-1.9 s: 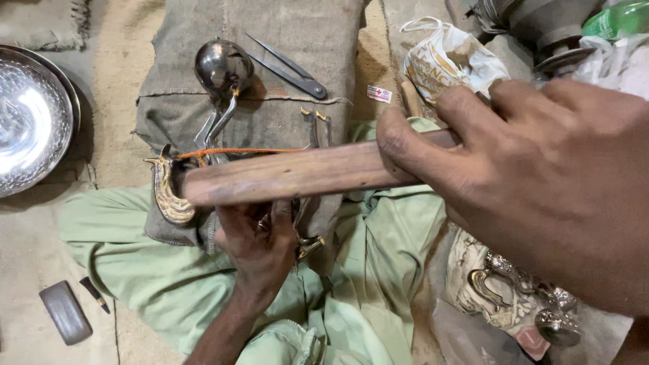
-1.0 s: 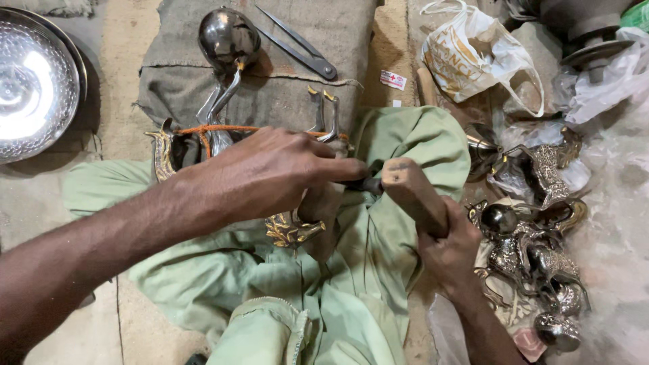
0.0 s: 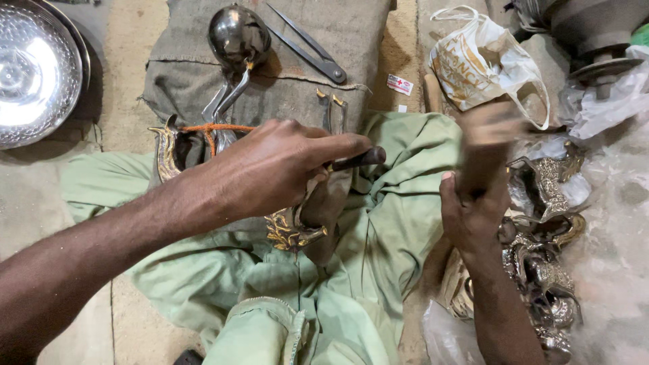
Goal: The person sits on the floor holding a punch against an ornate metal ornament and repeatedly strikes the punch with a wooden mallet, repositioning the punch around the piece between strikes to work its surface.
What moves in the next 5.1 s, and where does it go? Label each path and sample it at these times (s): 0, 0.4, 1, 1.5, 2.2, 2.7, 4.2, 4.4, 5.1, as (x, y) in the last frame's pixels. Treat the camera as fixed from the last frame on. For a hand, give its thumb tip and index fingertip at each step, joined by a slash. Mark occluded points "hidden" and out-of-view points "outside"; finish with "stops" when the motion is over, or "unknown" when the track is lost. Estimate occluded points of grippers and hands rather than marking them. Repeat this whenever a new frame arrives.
wooden mallet stick: (482, 162) (470, 129) (386, 44) (270, 64) (350, 101) (423, 87) (437, 237) (436, 248) (437, 209)
dark metal punch: (353, 160) (340, 148) (263, 135) (227, 144) (280, 140) (318, 137) (390, 200) (388, 210) (364, 188)
left hand: (318, 173)/(369, 145) (306, 169)/(354, 133) (275, 162)/(252, 112) (249, 153)/(211, 129) (281, 158)/(257, 136) (319, 163)/(315, 114) (360, 204)/(413, 188) (346, 210)/(410, 206) (335, 178)/(382, 176)
right hand: (451, 173)/(480, 156) (445, 162)/(467, 141) (449, 94)/(433, 47) (372, 24)/(342, 1) (451, 88)/(429, 40) (498, 126)/(504, 84) (421, 251)/(441, 243) (423, 254)/(449, 241) (414, 234)/(441, 217)

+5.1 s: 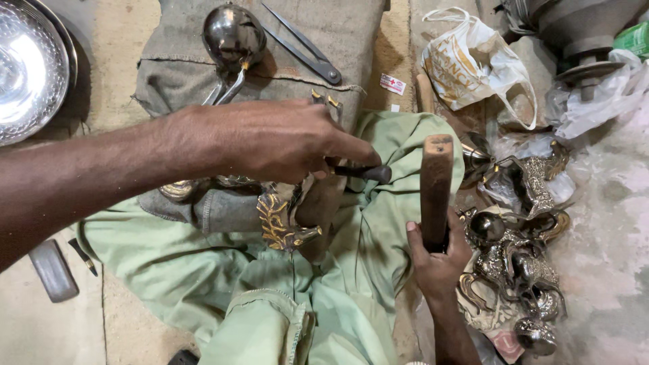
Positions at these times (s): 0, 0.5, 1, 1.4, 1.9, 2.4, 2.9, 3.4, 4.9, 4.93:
wooden mallet stick: (436, 198) (417, 191) (432, 151) (389, 97) (305, 52) (263, 57) (278, 94) (308, 91) (433, 157) (448, 152)
dark metal punch: (360, 172) (347, 175) (321, 143) (277, 128) (214, 121) (197, 133) (201, 146) (234, 141) (360, 152) (360, 151)
left hand: (327, 162)/(380, 159) (307, 163)/(359, 162) (282, 154)/(335, 130) (264, 152)/(272, 99) (231, 150)/(201, 109) (215, 164)/(185, 124) (223, 165)/(183, 136) (248, 158)/(217, 122) (333, 168)/(369, 135) (333, 168)/(368, 135)
right hand: (411, 224)/(440, 207) (422, 201)/(451, 184) (425, 172)/(451, 156) (448, 123)/(440, 67) (368, 87)/(344, 12) (340, 99)/(317, 36) (342, 122)/(319, 59) (388, 112)/(387, 67) (437, 178)/(454, 162) (434, 179)/(452, 164)

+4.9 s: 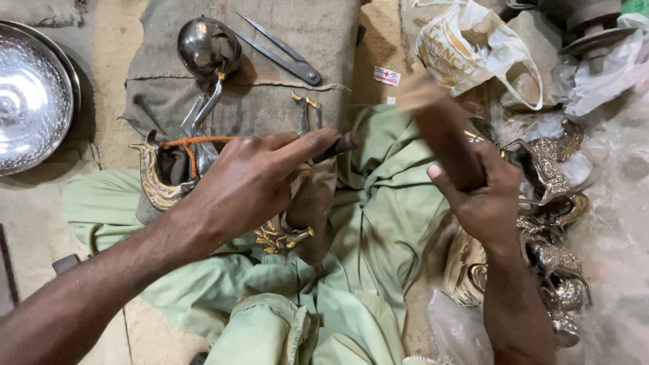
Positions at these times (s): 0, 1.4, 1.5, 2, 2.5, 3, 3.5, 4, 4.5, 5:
wooden mallet stick: (446, 140) (410, 185) (415, 169) (330, 175) (332, 202) (409, 154) (428, 179) (464, 210) (407, 236) (443, 221)
dark metal punch: (329, 151) (284, 169) (242, 168) (261, 173) (279, 178) (295, 182) (340, 184) (379, 188) (377, 201) (384, 184)
left hand: (299, 174)/(335, 131) (273, 189)/(280, 151) (264, 188)/(240, 151) (270, 203)/(240, 196) (269, 207)/(252, 196) (292, 204)/(292, 186) (320, 204)/(347, 163) (343, 204)/(385, 172) (340, 199)/(395, 189) (354, 190)/(407, 166)
right hand: (432, 174)/(452, 155) (414, 216)/(436, 196) (413, 210)/(441, 186) (428, 141)/(412, 121) (439, 159)/(441, 134) (493, 173)/(486, 148) (472, 211)/(483, 182) (425, 239)/(445, 220) (394, 262)/(418, 251) (404, 247)/(425, 239)

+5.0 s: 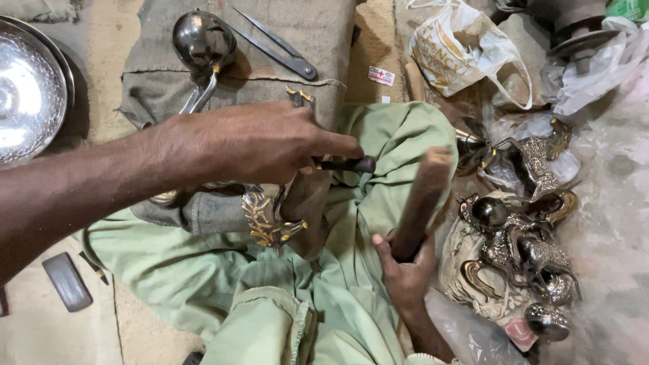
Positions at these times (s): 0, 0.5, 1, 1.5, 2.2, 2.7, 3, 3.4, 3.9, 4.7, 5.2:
wooden mallet stick: (419, 211) (433, 194) (484, 186) (480, 161) (413, 122) (401, 93) (418, 48) (378, 66) (347, 45) (265, 28) (243, 50)
dark metal punch: (345, 164) (339, 149) (334, 165) (328, 155) (308, 130) (289, 117) (280, 118) (255, 118) (240, 127) (217, 136) (211, 149)
left hand: (312, 170)/(369, 146) (306, 156)/(362, 133) (298, 166)/(350, 154) (290, 161)/(337, 143) (266, 159)/(312, 117) (267, 149)/(286, 103) (251, 156)/(273, 102) (251, 149)/(251, 102) (248, 154)/(225, 111) (237, 159)/(206, 129) (237, 161)/(210, 151)
right hand: (378, 238)/(401, 230) (404, 226)/(432, 205) (422, 199)/(452, 180) (421, 182)/(444, 158) (428, 137)/(441, 113) (430, 113)/(431, 77) (432, 107)/(436, 63) (425, 88)/(415, 35) (416, 42)/outside (353, 20)/outside (335, 49)/(316, 7)

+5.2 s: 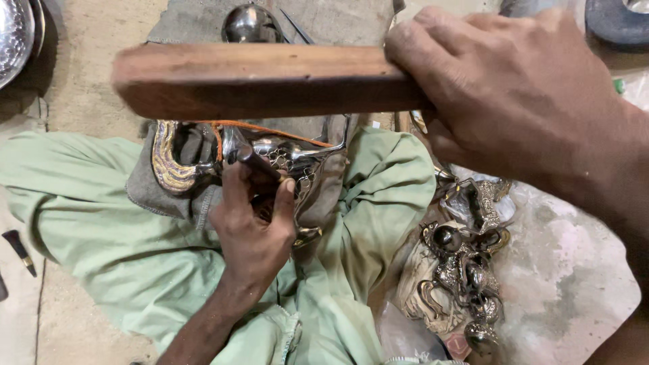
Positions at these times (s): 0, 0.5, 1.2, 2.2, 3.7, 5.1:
wooden mallet stick: (330, 79) (331, 105) (329, 120) (439, 180) (423, 209) (426, 226)
dark metal punch: (263, 166) (261, 180) (253, 181) (360, 165) (372, 175) (361, 180)
left hand: (287, 182)/(263, 168) (284, 187)/(250, 163) (281, 187)/(250, 169) (330, 182)/(373, 150) (348, 193)/(385, 168) (332, 189)/(366, 175)
right hand: (425, 101)/(416, 61) (411, 98)/(404, 58) (425, 103)/(409, 76) (412, 211)/(434, 194) (413, 227)/(437, 213) (406, 230)/(426, 222)

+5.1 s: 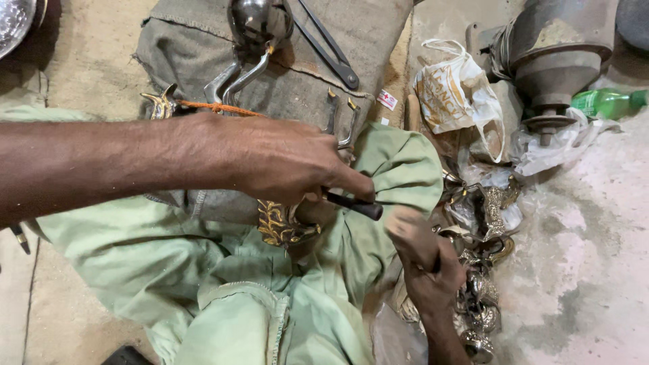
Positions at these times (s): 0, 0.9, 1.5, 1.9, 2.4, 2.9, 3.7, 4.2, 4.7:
wooden mallet stick: (418, 243) (442, 281) (476, 229) (500, 120) (444, 62) (446, 141) (420, 215) (423, 226) (451, 195)
dark metal punch: (351, 204) (345, 213) (353, 189) (340, 154) (316, 136) (204, 111) (295, 115) (338, 142) (355, 177)
left hand: (321, 211)/(356, 198) (315, 220)/(352, 215) (323, 206)/(364, 185) (302, 175)/(360, 136) (296, 166)/(318, 117) (246, 143)/(205, 107) (298, 150)/(297, 86) (320, 164)/(349, 122) (312, 162)/(378, 170)
right hand: (398, 246)/(418, 240) (397, 252)/(429, 251) (411, 227)/(436, 215) (434, 179)/(464, 155) (437, 151)/(452, 109) (415, 182)/(434, 168) (392, 231)/(404, 227) (398, 232)/(412, 225) (426, 216)/(456, 207)

